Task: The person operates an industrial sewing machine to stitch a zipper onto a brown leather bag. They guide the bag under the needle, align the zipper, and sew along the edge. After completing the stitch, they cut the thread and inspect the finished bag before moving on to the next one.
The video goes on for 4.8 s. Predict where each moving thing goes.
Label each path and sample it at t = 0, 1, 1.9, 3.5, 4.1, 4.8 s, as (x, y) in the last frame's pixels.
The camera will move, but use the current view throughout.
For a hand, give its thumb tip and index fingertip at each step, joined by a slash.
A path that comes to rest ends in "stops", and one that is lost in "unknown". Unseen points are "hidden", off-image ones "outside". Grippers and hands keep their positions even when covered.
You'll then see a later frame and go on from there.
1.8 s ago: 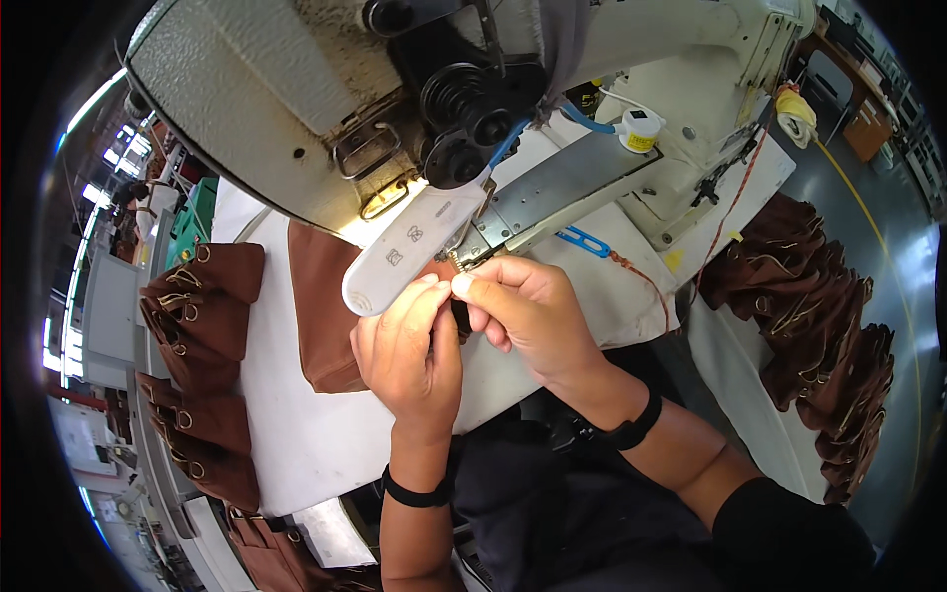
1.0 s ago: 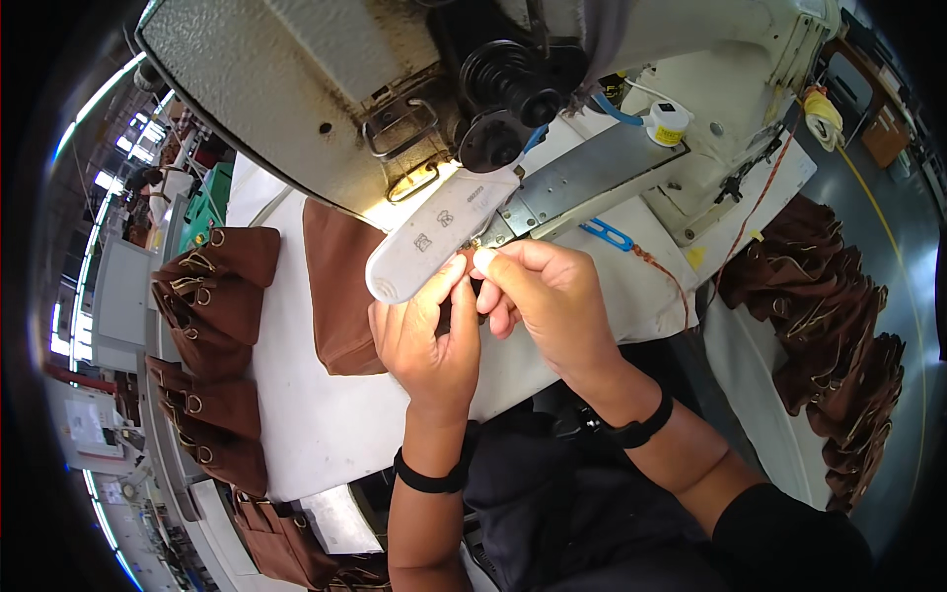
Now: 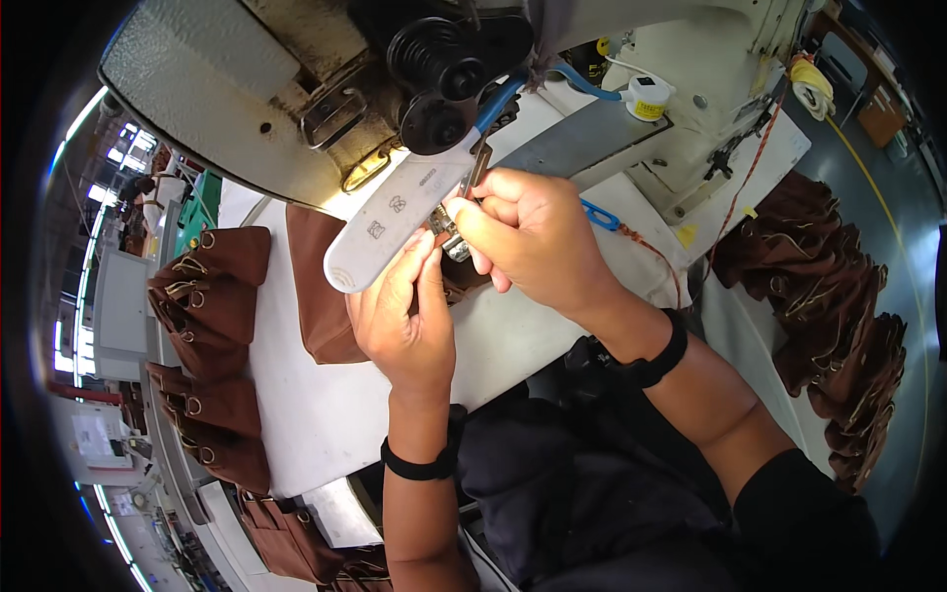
brown leather bag: (323, 287) (333, 290) (338, 258) (327, 292) (320, 290) (330, 270)
left hand: (428, 258)/(428, 240) (428, 246)/(425, 232) (437, 240)/(435, 227) (425, 242)/(424, 231) (425, 243)/(423, 232) (428, 253)/(426, 234)

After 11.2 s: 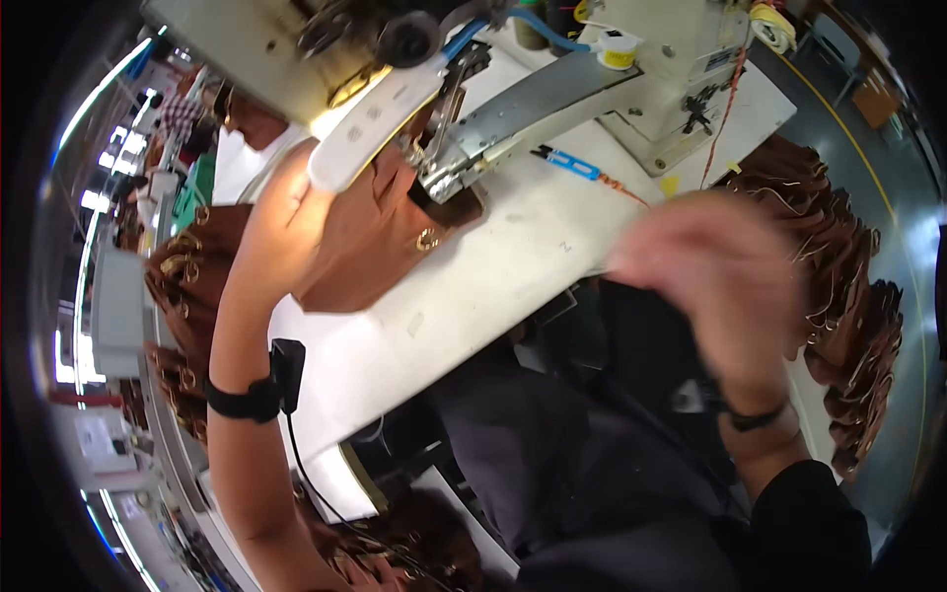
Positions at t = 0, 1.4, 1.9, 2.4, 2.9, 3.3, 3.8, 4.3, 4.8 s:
brown leather bag: (373, 234) (451, 329) (449, 327) (445, 325) (467, 317) stops
left hand: (336, 173)/(347, 147) (409, 201)/(420, 209) (411, 201)/(417, 214) (411, 196)/(417, 206) (432, 205)/(422, 213) (444, 207)/(427, 204) (444, 196)/(423, 198) (446, 205)/(439, 157) (445, 201)/(440, 154)
right hand: (631, 313)/(601, 246) (453, 212)/(445, 222) (465, 197)/(486, 214) (459, 188)/(478, 207) (465, 185)/(464, 176) (469, 177)/(464, 158) (471, 171)/(458, 160) (461, 172)/(458, 139) (460, 168)/(468, 157)

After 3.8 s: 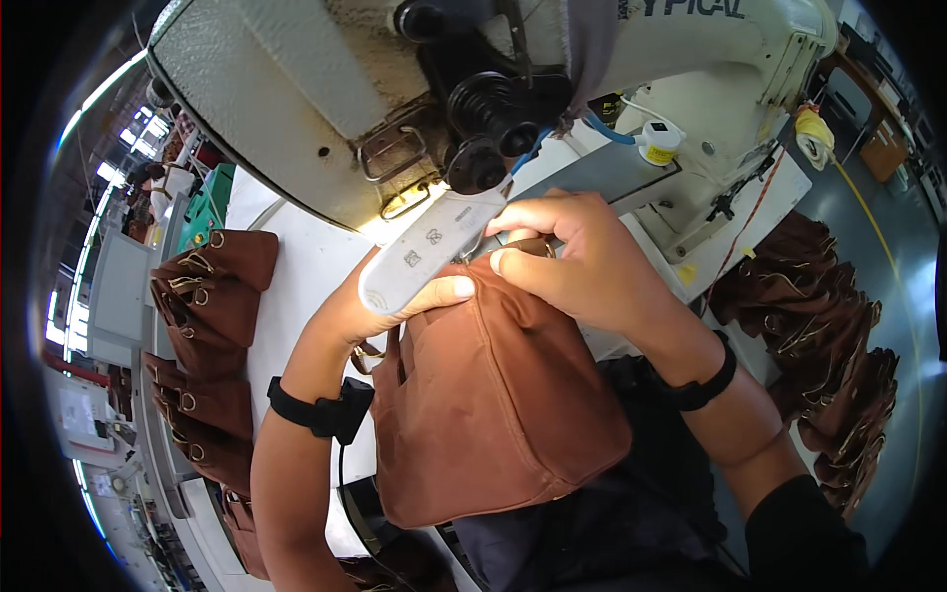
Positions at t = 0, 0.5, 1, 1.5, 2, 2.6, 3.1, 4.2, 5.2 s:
brown leather bag: (491, 392) (486, 396) (487, 395) (484, 388) (491, 389) (492, 387) (484, 385) (389, 311) (381, 307)
left hand: (477, 282)/(454, 277) (479, 292)/(472, 232) (478, 287)/(474, 231) (469, 282)/(460, 196) (477, 277)/(462, 242) (445, 275)/(411, 286) (441, 276)/(404, 286) (443, 398)/(410, 327) (462, 337)/(438, 277)
right hand: (507, 261)/(493, 244) (497, 261)/(497, 225) (496, 256)/(504, 243) (493, 250)/(499, 241) (490, 244)/(501, 243) (485, 245)/(495, 235) (480, 242)/(484, 232) (481, 299)/(475, 312) (491, 280)/(489, 311)

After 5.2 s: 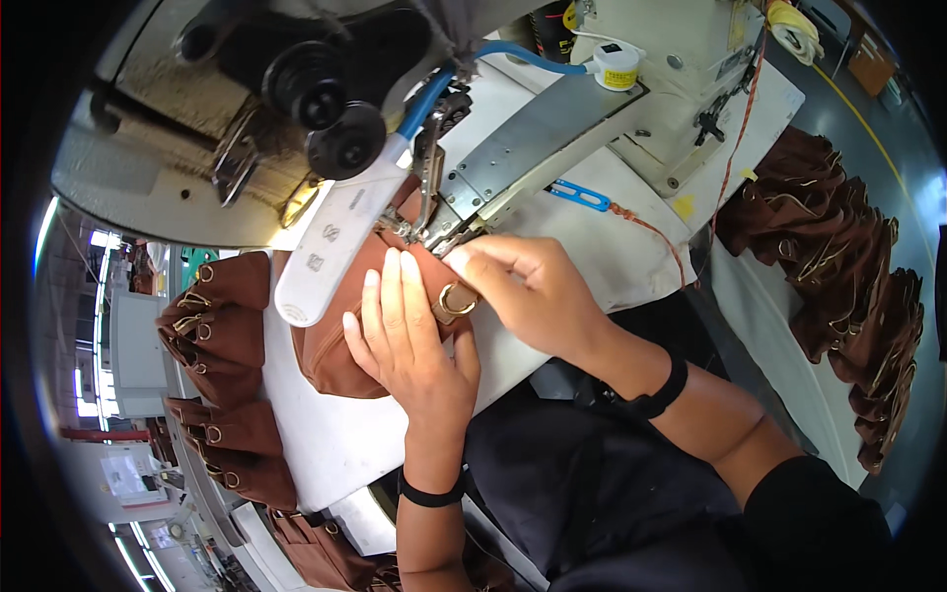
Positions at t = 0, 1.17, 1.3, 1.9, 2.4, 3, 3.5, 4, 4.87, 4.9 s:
brown leather bag: (355, 303) (356, 333) (354, 332) (361, 306) (358, 310) (349, 314) (345, 309) (397, 279) (363, 304) (360, 306)
left hand: (449, 316)/(405, 261) (478, 309)/(414, 259) (470, 302)/(411, 257) (440, 294)/(418, 285) (433, 287)/(420, 286) (415, 271)/(407, 269) (401, 258)/(396, 256) (399, 278)/(386, 261) (444, 317)/(428, 273) (443, 316)/(427, 273)
right hand: (459, 253)/(467, 285) (467, 259)/(472, 287) (466, 262)/(465, 286) (465, 300)/(461, 297) (460, 288)/(454, 296) (445, 267)/(453, 287) (465, 284)/(466, 287) (463, 280)/(460, 268) (462, 262)/(448, 273) (461, 260)/(448, 274)

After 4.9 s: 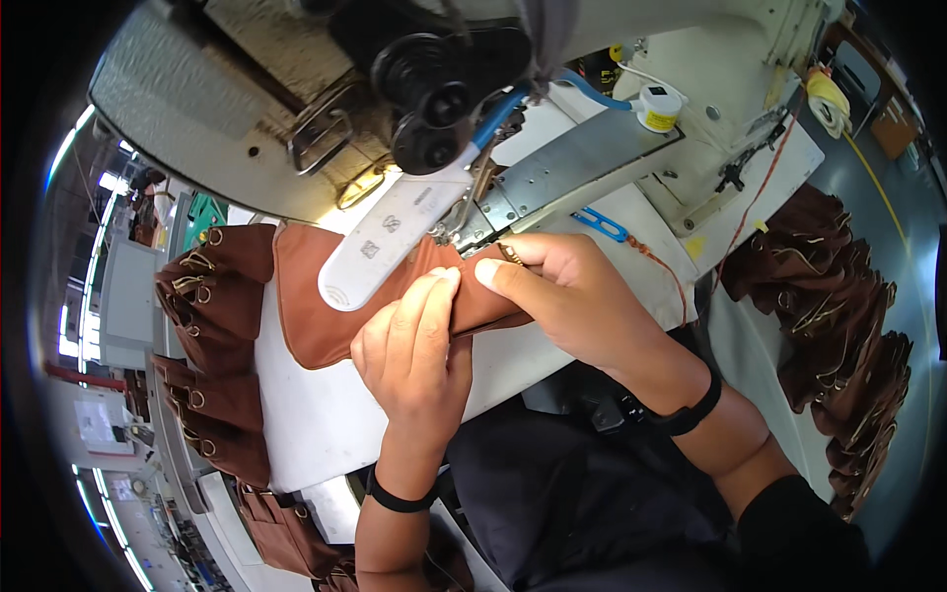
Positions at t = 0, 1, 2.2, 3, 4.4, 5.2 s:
brown leather bag: (377, 296) (348, 269) (347, 272) (355, 272) (458, 214) (457, 208)
left hand: (455, 319)/(450, 276) (440, 305)/(443, 256) (438, 301)/(448, 266) (436, 296)/(446, 259) (438, 284)/(432, 249) (454, 289)/(442, 266)
right hand: (486, 268)/(469, 279) (496, 235)/(506, 250) (480, 229)/(495, 219) (478, 219)/(490, 214) (458, 210)/(471, 192) (479, 269)/(469, 280)

